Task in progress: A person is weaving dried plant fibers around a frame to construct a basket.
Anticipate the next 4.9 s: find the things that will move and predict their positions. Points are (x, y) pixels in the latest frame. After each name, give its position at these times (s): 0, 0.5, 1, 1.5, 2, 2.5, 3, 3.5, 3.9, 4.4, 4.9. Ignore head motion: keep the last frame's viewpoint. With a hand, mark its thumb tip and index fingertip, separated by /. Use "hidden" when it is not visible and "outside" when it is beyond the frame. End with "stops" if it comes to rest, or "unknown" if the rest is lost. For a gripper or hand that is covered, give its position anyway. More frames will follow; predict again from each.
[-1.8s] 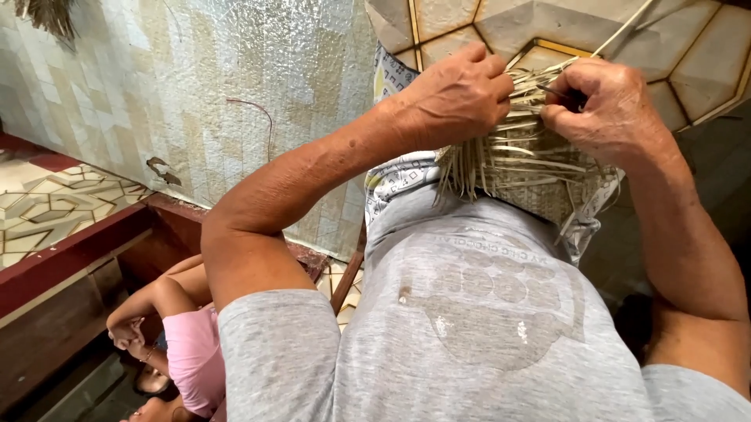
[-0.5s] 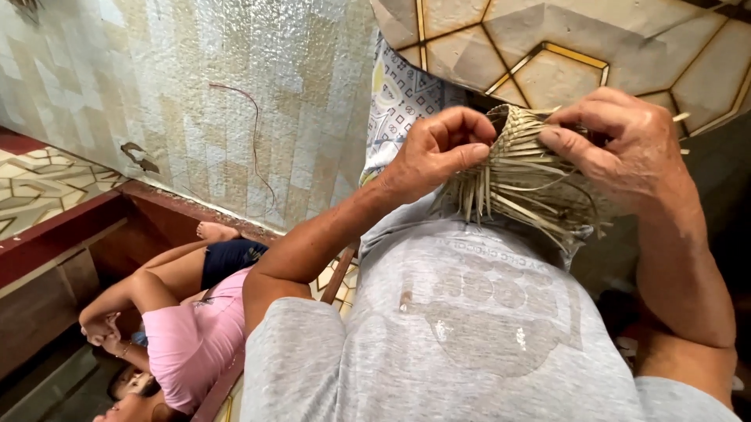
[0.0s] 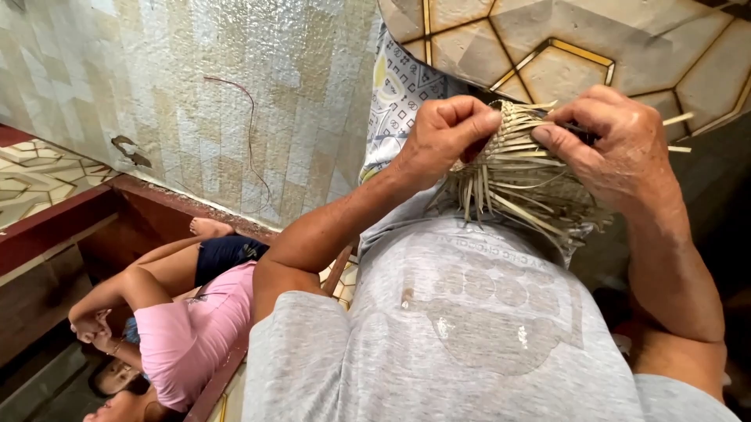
woven plant-fiber basket: (530, 168) (574, 148) (569, 147) (568, 147) (565, 148) (559, 147) (557, 149) (556, 150) (562, 151) (560, 154) (555, 158)
metal weaving needle with wooden handle: (581, 131) (651, 138) (737, 147) (732, 157) (731, 154) (713, 146) (706, 145) (703, 138) (701, 134) (700, 126) (707, 110)
left hand: (493, 120)/(494, 135) (522, 124)/(537, 106) (536, 106)/(546, 105) (539, 103)/(547, 105) (540, 107)/(550, 107) (539, 108)/(548, 109) (538, 110)/(551, 108) (531, 117)/(550, 101) (526, 134)/(543, 65) (548, 113)/(558, 94) (543, 101)/(554, 56)
right hand: (540, 133)/(552, 124) (670, 70)/(663, 43) (614, 115)/(579, 100) (620, 126)/(576, 105) (609, 122)/(575, 100) (599, 119)/(565, 108) (591, 122)/(563, 106) (578, 124)/(561, 107) (577, 115)/(561, 105) (580, 121)/(563, 104) (571, 97)/(560, 82)

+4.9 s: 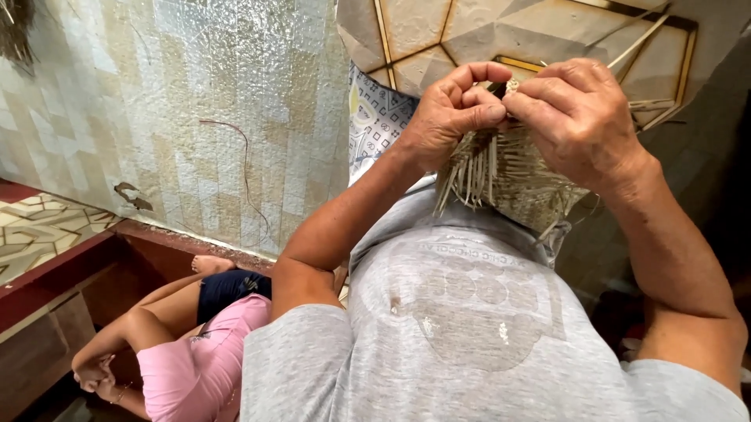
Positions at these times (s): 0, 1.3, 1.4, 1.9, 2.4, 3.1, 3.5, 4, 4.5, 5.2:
woven plant-fiber basket: (516, 162) (525, 160) (525, 158) (532, 157) (530, 160) stops
metal weaving needle with wooden handle: (636, 107) (631, 107) (635, 105) (572, 115) (571, 121) (591, 123) (589, 122) stops
left hand: (496, 112)/(504, 73) (501, 97)/(498, 90) (492, 96)/(487, 97) (489, 118)/(482, 119) (488, 120)/(491, 122) (500, 122)/(489, 120) (497, 109)/(497, 112) (487, 113)/(492, 116) (487, 116)/(484, 122) (487, 129)/(481, 126)
right hand: (521, 107)/(508, 94) (511, 103)/(513, 90) (525, 91)/(523, 86) (556, 122)/(566, 105) (553, 128)/(535, 115) (565, 131)/(529, 125) (551, 124)/(524, 122) (550, 125)/(520, 122) (548, 128)/(518, 124) (563, 132)/(522, 128)

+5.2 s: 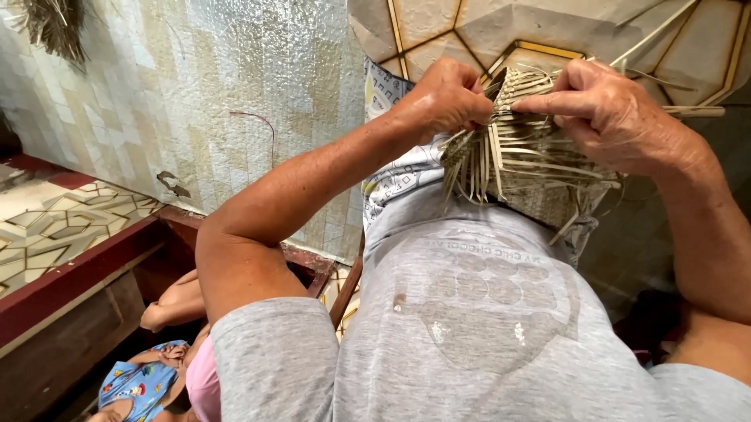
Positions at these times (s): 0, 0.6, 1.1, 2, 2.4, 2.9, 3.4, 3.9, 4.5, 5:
metal weaving needle with wooden handle: (595, 109) (601, 108) (616, 106) (575, 125) (575, 126) (576, 126) (577, 125) (577, 127) (579, 91) (560, 84)
left hand: (488, 114)/(481, 110) (491, 113)/(484, 112) (493, 108)/(485, 109) (493, 104)/(487, 105) (496, 97)/(495, 101) (497, 95)/(489, 100) (501, 98)/(501, 100) (505, 107)/(496, 109) (495, 127)/(510, 102) (505, 113)/(513, 92)
right hand: (572, 117)/(525, 113) (584, 115)/(530, 109) (595, 117)/(542, 102) (539, 131)/(537, 120) (543, 130)/(534, 119) (539, 130)/(537, 121) (540, 130)/(538, 120) (539, 132)/(534, 123) (548, 95)/(547, 89) (527, 92)/(537, 90)

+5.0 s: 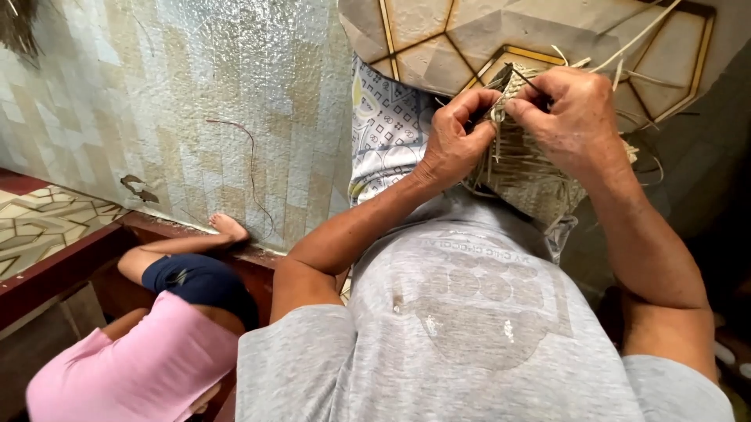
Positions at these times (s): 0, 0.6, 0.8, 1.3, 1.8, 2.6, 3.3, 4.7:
metal weaving needle with wooden handle: (547, 98) (562, 96) (572, 97) (577, 96) (609, 106) (671, 124) (670, 141) (648, 121)
left hand: (496, 125)/(503, 105) (504, 124)/(502, 112) (501, 125)/(502, 115) (485, 104)/(499, 111) (489, 94)/(497, 118) (492, 112)/(500, 111) (495, 114)/(501, 116) (496, 129)/(511, 119)
right hand: (516, 105)/(526, 103) (542, 102)/(547, 103) (557, 99)/(556, 105) (560, 102)/(561, 104) (582, 80)/(576, 109) (572, 113)/(533, 110) (559, 126)/(524, 108) (545, 127)/(517, 116)

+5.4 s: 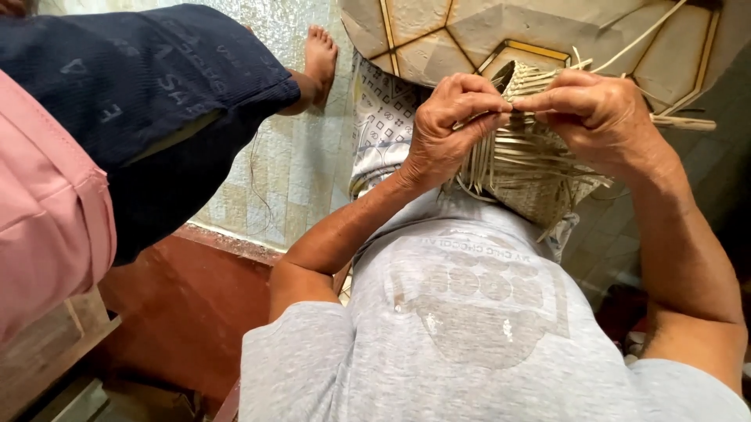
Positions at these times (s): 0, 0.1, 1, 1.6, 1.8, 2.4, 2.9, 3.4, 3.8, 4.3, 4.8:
woven plant-fiber basket: (528, 150) (529, 149) (529, 154) (520, 157) (519, 151) (493, 146) stops
metal weaving needle with wooden handle: (655, 120) (660, 125) (537, 111) (631, 93) (640, 89) (543, 108) (551, 101) stops
left hand: (505, 124)/(509, 112) (506, 125)/(511, 112) (515, 116)/(512, 114) (508, 114)/(504, 87) (494, 99)/(494, 94) (447, 113)/(443, 118) (441, 112)/(438, 124) (465, 113)/(480, 98) (460, 145)/(451, 107) (470, 108)/(461, 92) (458, 109)/(457, 105)
right hand: (547, 124)/(518, 108) (547, 121)/(521, 107) (564, 60)/(560, 90) (514, 99)/(518, 94) (532, 97)/(532, 84) (534, 127)/(503, 104) (524, 116)/(491, 114) (533, 111)/(492, 107) (521, 111)/(492, 107) stops

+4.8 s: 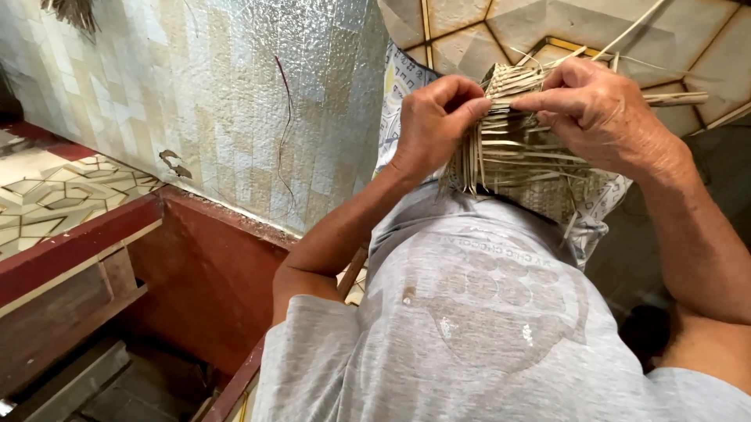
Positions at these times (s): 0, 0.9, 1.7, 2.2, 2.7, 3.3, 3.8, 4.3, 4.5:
metal weaving needle with wooden handle: (587, 103) (588, 103) (590, 104) (590, 105) (593, 106) (606, 105) (637, 134) (628, 134) (629, 132)
left hand: (486, 107)/(485, 102) (476, 118)/(473, 116) (499, 96)/(496, 92) (480, 116)/(470, 119) (488, 122)/(477, 117) (492, 120)/(484, 116) (492, 115)/(483, 113) (500, 101)/(493, 104) (494, 109)/(487, 103)
right hand: (547, 114)/(517, 109) (549, 112)/(517, 110) (550, 113)/(518, 108) (550, 113)/(518, 112) (559, 115)/(525, 115) (584, 118)/(526, 112) (534, 143)/(528, 133) stops

